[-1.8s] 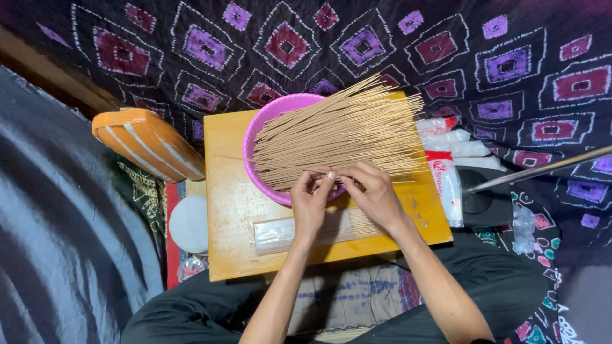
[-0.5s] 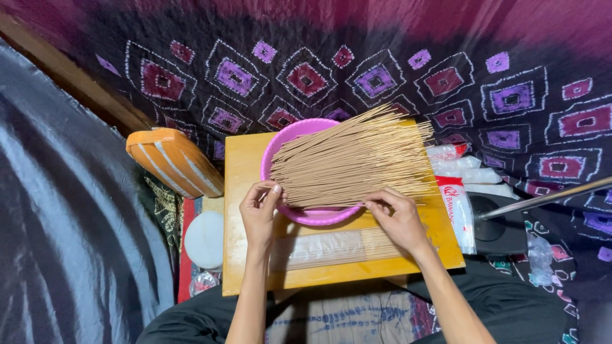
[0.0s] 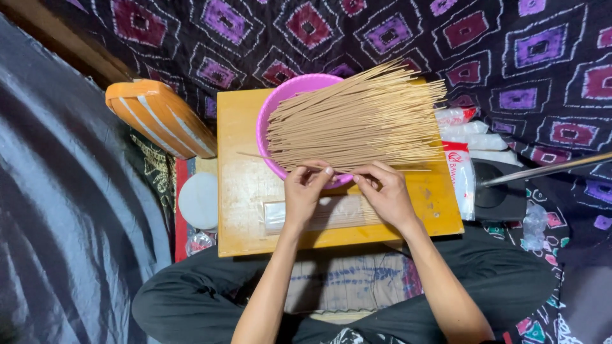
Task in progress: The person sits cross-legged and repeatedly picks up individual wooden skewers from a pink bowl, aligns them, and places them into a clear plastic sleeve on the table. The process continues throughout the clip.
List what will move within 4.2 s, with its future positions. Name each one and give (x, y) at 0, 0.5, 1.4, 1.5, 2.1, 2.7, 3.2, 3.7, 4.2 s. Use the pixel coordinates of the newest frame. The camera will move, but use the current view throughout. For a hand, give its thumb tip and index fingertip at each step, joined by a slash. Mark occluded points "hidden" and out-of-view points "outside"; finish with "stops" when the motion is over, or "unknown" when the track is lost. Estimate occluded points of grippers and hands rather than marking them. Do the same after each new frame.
thin wooden stick: (333, 171) (335, 175) (331, 180) (333, 182) (341, 177) (335, 182) (344, 180) (334, 188) (343, 187)
left hand: (331, 169)/(327, 163) (324, 172)/(320, 166) (350, 183)/(345, 177) (350, 183)/(345, 177) (273, 165)/(272, 162) (348, 184)/(343, 177) (279, 169)/(277, 166) (348, 189)/(343, 182) (302, 182)/(298, 178)
right hand: (355, 178)/(349, 174) (358, 182)/(352, 179) (352, 186)/(347, 183) (353, 186)/(347, 184) (374, 183)/(369, 181) (356, 188)/(351, 186) (382, 187)/(376, 185) (357, 194)/(351, 191) (375, 194)/(368, 191)

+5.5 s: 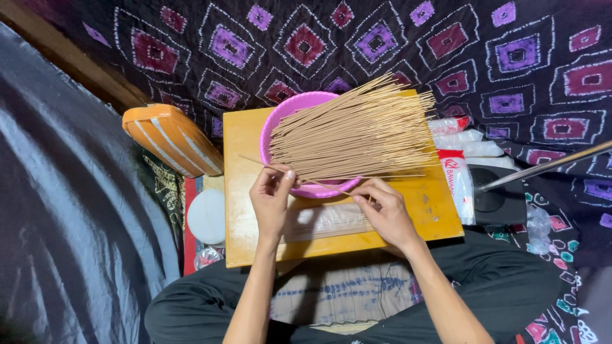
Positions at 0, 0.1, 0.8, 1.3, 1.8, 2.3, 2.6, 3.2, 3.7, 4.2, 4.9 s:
thin wooden stick: (320, 184) (313, 184) (321, 195) (327, 185) (337, 184) (326, 201) (357, 161) (353, 160) (340, 179) (354, 190) (354, 161)
left hand: (292, 172)/(290, 170) (324, 187)/(319, 185) (310, 171)/(307, 172) (322, 169)/(321, 170) (345, 200)/(343, 198) (287, 119)/(292, 121) (331, 192)/(325, 181) (353, 220)/(355, 212) (347, 218)/(349, 218) (348, 233)/(351, 234) (341, 210)/(342, 208)
right hand: (355, 199)/(349, 196) (348, 203)/(342, 199) (340, 229)/(338, 225) (343, 222)/(338, 220) (340, 221)/(338, 219) (340, 247)/(339, 246) (343, 214)/(343, 211) (345, 183)/(349, 184) (335, 206)/(339, 209) (362, 132)/(363, 139) (338, 194)/(337, 197)

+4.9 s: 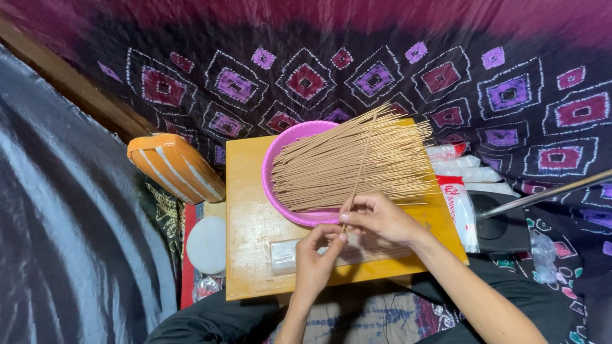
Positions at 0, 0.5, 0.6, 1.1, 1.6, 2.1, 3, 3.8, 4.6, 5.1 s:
thin wooden stick: (356, 187) (363, 210) (366, 208) (361, 207) (364, 210) (368, 210) (359, 209) (346, 226) (365, 218) (343, 219)
left hand: (344, 236)/(345, 234) (340, 241)/(342, 243) (336, 242)/(338, 242) (326, 228)/(327, 228) (327, 224)/(328, 222) (318, 225)/(319, 224) (306, 222)/(308, 221) (340, 235)/(342, 228) (307, 233)/(314, 231) (332, 229)/(335, 226)
right hand: (341, 220)/(340, 222) (383, 183)/(379, 184) (400, 173)/(395, 174) (387, 191)/(384, 189) (380, 205)/(374, 202) (438, 194)/(432, 190) (389, 201)/(384, 196) (358, 216)/(354, 212) (433, 199)/(428, 193) (338, 221)/(334, 216)

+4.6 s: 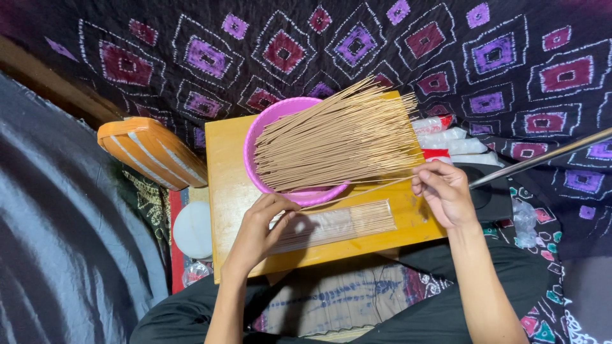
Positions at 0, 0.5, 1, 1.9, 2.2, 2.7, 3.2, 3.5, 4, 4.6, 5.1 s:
thin wooden stick: (352, 196) (330, 198) (338, 190) (343, 186) (331, 199) (325, 200) (311, 165) (325, 168) (306, 189) (324, 162) (342, 164)
left hand: (292, 214)/(300, 212) (318, 209)/(321, 206) (282, 209)/(288, 206) (326, 222)/(327, 216) (326, 224)/(331, 216) (326, 227)/(329, 224) (321, 183)/(323, 175) (333, 177)/(335, 169) (259, 96)/(250, 75) (334, 184)/(332, 190) (224, 84)/(234, 101)
right hand: (421, 173)/(415, 168) (325, 200)/(321, 195) (388, 177)/(384, 172) (329, 205)/(326, 201) (328, 193)/(326, 193) (381, 140)/(369, 132) (325, 220)/(321, 221) (327, 206)/(324, 205) (317, 227)/(320, 228) (327, 212)/(330, 211) (346, 208)/(346, 204)

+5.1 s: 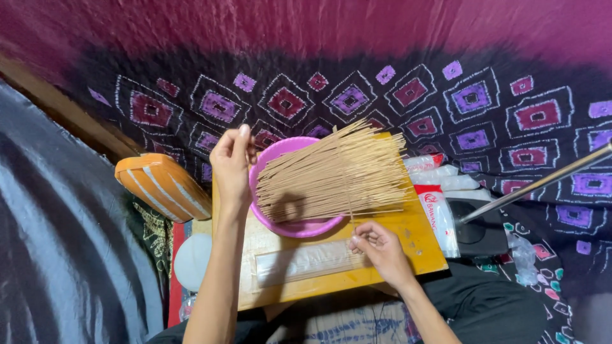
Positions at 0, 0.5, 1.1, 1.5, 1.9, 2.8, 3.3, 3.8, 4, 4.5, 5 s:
thin wooden stick: (349, 199) (325, 208) (330, 206) (323, 220) (330, 221) (331, 226) (333, 220) (320, 231) (329, 227) (339, 219) (324, 233)
left hand: (246, 128)/(253, 142) (357, 224)/(353, 217) (240, 175)/(249, 179) (353, 223)/(347, 217) (298, 217)/(295, 214) (337, 225)/(331, 221) (239, 220)/(252, 229) (354, 229)/(348, 224) (327, 227)/(321, 224) (238, 224)/(251, 230) (355, 230)/(351, 224)
right hand: (354, 241)/(353, 238) (350, 229)/(346, 222) (385, 222)/(379, 220) (354, 226)/(348, 223) (375, 225)/(368, 223) (368, 228)/(360, 226) (391, 216)/(383, 215) (357, 230)/(351, 228) (367, 225)/(362, 224) (399, 216)/(394, 213) (363, 231)/(357, 230)

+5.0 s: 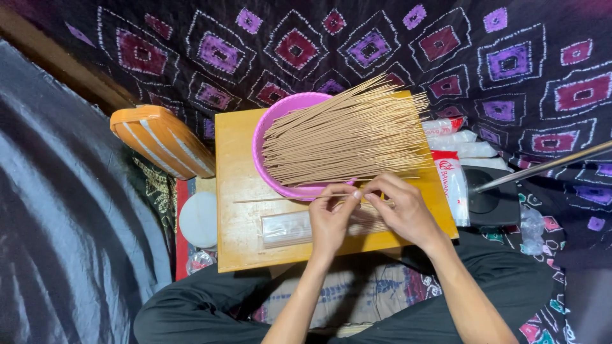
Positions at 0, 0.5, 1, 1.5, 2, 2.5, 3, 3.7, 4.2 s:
thin wooden stick: (327, 196) (342, 183) (324, 195) (341, 182) (313, 203) (321, 199) (321, 203) (314, 199) (332, 182)
left hand: (360, 194)/(356, 188) (262, 185)/(263, 184) (354, 194)/(348, 189) (259, 187)/(258, 185) (342, 203)/(340, 199) (330, 199)/(327, 197) (325, 206)/(322, 202) (340, 195)/(340, 193) (305, 186)/(305, 176)
right hand: (368, 195)/(362, 194) (405, 185)/(398, 183) (361, 195)/(354, 195) (398, 181)/(393, 179) (348, 205)/(345, 205) (360, 200)/(357, 200) (360, 201)/(356, 200) (361, 196)/(360, 196) (389, 175)/(383, 172)

